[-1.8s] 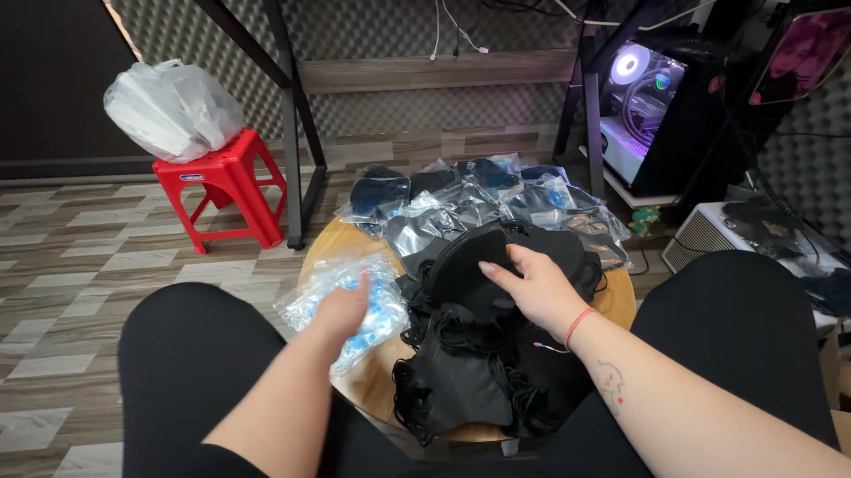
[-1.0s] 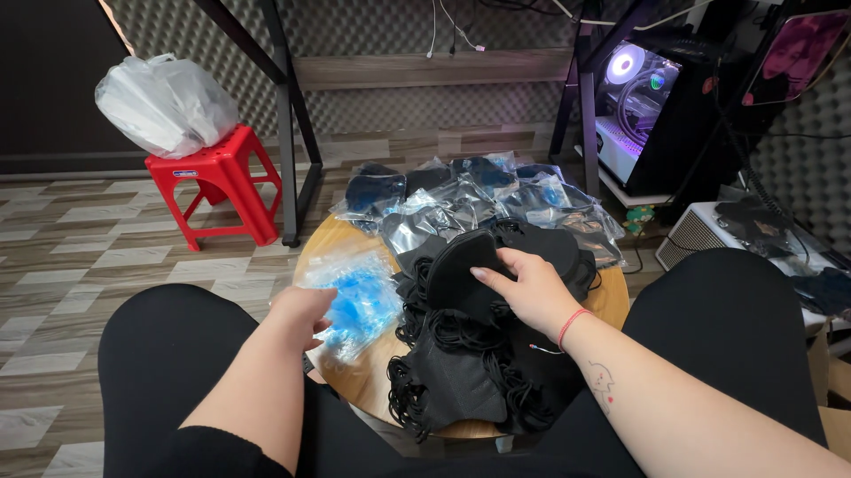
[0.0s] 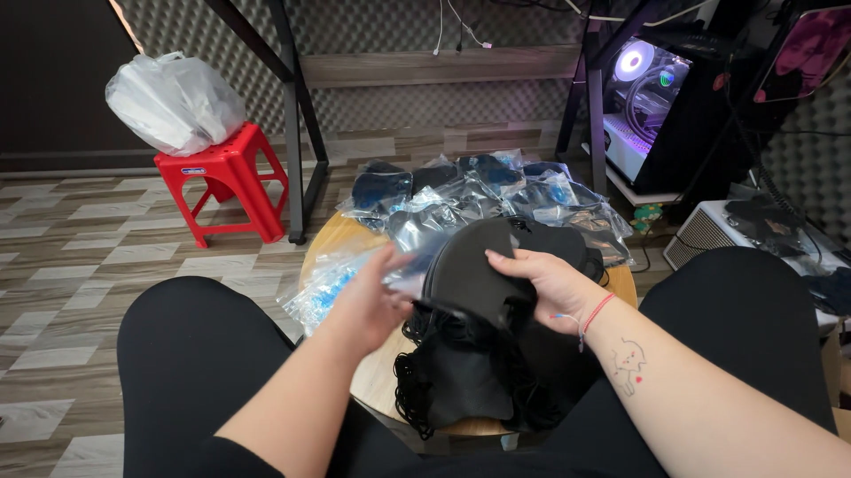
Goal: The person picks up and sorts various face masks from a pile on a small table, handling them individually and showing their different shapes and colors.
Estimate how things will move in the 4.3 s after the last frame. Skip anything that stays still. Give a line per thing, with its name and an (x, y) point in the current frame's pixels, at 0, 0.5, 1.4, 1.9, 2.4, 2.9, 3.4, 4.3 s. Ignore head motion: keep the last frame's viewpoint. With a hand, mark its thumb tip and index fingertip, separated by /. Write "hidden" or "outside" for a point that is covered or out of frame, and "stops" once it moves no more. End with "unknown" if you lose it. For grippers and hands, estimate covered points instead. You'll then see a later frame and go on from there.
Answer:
stack of black face masks: (471, 272) (463, 288) (465, 302) (489, 275) (469, 264) (493, 258) (483, 278) (456, 257)
clear plastic bag with blue print: (410, 266) (373, 209) (442, 238) (452, 238) (462, 252) (497, 247) (480, 269) (456, 254)
left hand: (385, 249)/(408, 259) (360, 229)/(364, 233) (447, 267)/(453, 241) (496, 304)/(501, 269) (502, 299)/(511, 271) (526, 322)/(517, 277) (437, 257)/(434, 276) (479, 274)/(463, 281)
right hand: (485, 254)/(478, 257) (483, 291)/(479, 280) (465, 289)/(463, 286) (495, 260)/(488, 262) (484, 275)/(482, 267) (500, 258)/(522, 244) (502, 270)/(503, 258) (476, 242)/(467, 255)

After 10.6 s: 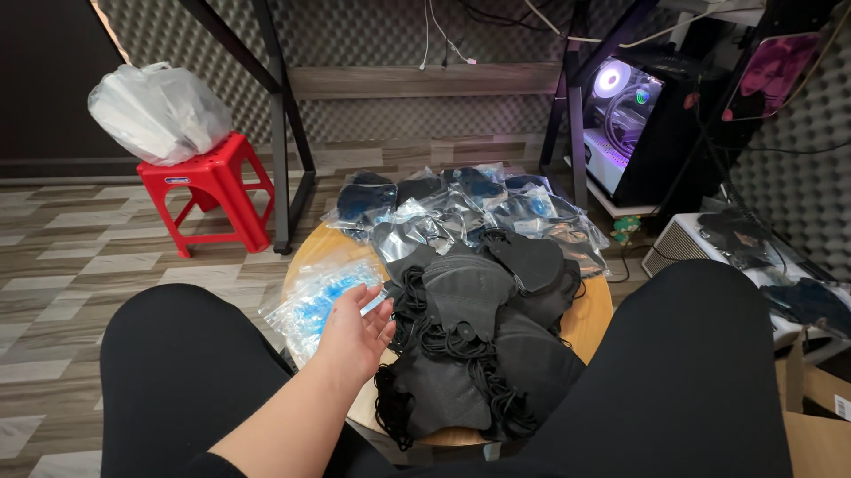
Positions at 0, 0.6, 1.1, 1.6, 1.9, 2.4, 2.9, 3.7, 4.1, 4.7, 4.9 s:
black face mask: (467, 292) (467, 292) (467, 292) (466, 290) (463, 279) (481, 269) (439, 317) (423, 302) (410, 298) (435, 305) (436, 305)
black face mask: hidden hidden hidden hidden hidden hidden (476, 271) (483, 279) (489, 245) (443, 302) (444, 302)
left hand: (358, 289)/(378, 290) (364, 287)/(384, 288) (371, 292)/(387, 288) (382, 292)/(400, 290) (383, 292)/(401, 292) (379, 287)/(402, 291) (439, 290)/(453, 311) (416, 277)/(437, 301) (397, 271)/(412, 297) (440, 274)/(444, 300) (439, 273)/(446, 300)

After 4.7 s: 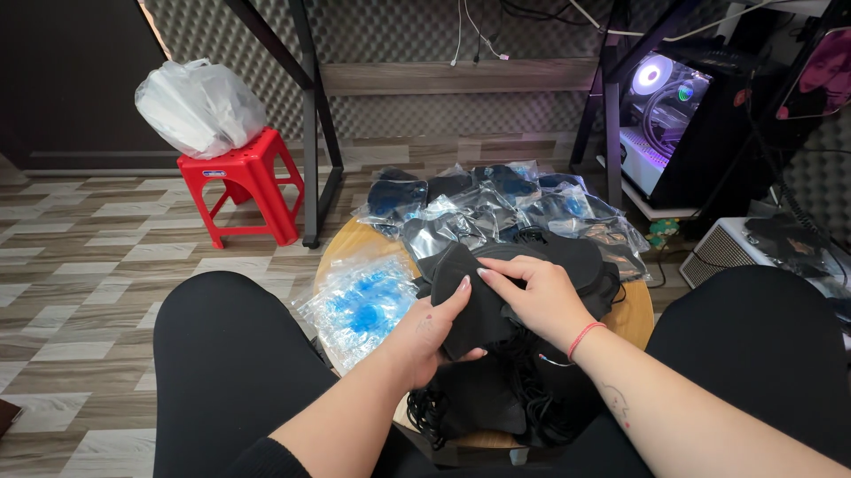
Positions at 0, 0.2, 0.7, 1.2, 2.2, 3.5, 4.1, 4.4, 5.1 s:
black face mask: (468, 303) (468, 303) (449, 280) (432, 279) (447, 295) (466, 305) (460, 290) (432, 276) (438, 280)
black face mask: hidden hidden hidden (505, 280) (481, 295) hidden hidden hidden hidden
left hand: (473, 271)/(475, 298) (472, 271)/(477, 299) (430, 261)/(435, 289) (422, 262)/(423, 290) (445, 250)/(460, 293) (478, 293)/(479, 318) (438, 259)/(437, 294) (412, 258)/(416, 286) (420, 264)/(419, 287)
right hand: (490, 274)/(482, 261) (489, 276)/(481, 262) (498, 274)/(506, 281) (510, 303)/(540, 291) (488, 271)/(493, 258) (464, 285)/(459, 253) (489, 285)/(484, 272) (507, 284)/(531, 269) (510, 304)/(531, 299)

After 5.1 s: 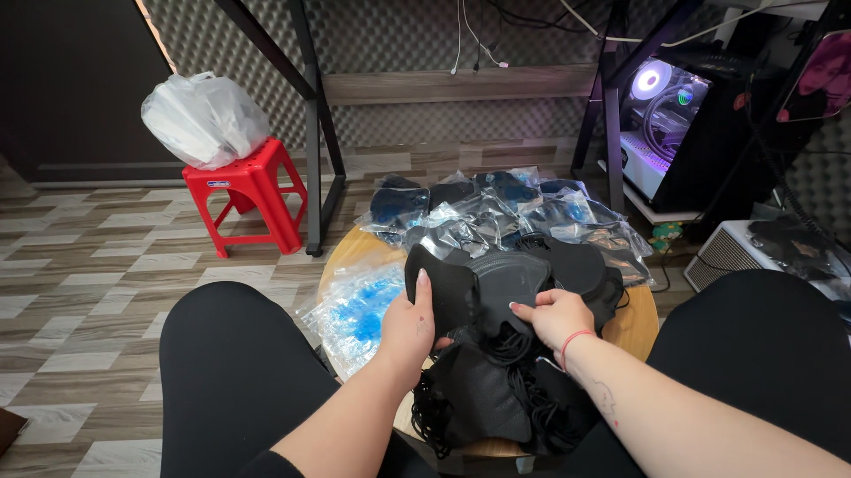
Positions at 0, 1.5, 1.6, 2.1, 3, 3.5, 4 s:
black face mask: (440, 287) (445, 290) (445, 292) (474, 311) (464, 309) (433, 282) (427, 283)
black face mask: (508, 287) (486, 285) (482, 295) hidden hidden hidden hidden
left hand: (422, 271)/(422, 294) (456, 262)/(469, 296) (455, 260)/(472, 296) (478, 273)/(484, 300) (479, 300)/(471, 333) (406, 257)/(415, 290) (408, 264)/(414, 295)
right hand: (512, 310)/(533, 305) (504, 256)/(505, 247) (499, 262)/(498, 250) (485, 275)/(483, 264) (474, 287)/(457, 272) (487, 291)/(489, 278) (507, 294)/(541, 291)

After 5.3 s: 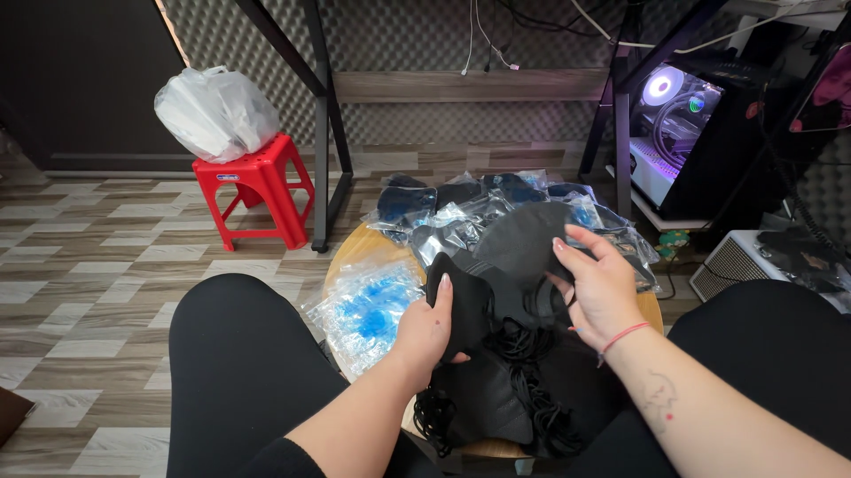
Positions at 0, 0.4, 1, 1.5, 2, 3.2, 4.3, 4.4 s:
black face mask: (460, 303) (449, 290) (486, 309) (482, 314) (479, 329) (484, 308) (432, 285) (436, 287)
black face mask: (524, 256) (495, 290) hidden hidden hidden hidden hidden hidden
black face mask: hidden hidden hidden hidden hidden (520, 275) (505, 288) (512, 288)
left hand: (445, 274)/(454, 314) (456, 270)/(474, 308) (485, 286)/(500, 318) (485, 296)/(494, 321) (493, 317)/(496, 330) (492, 313)/(484, 323) (419, 272)/(422, 302) (422, 274)/(424, 303)
right hand: (554, 243)/(564, 230) (516, 274)/(519, 255) (500, 285)/(494, 266) (492, 295)/(489, 268) (472, 308)/(454, 290) (469, 292)/(478, 271) (521, 298)/(546, 293) (518, 302)/(545, 297)

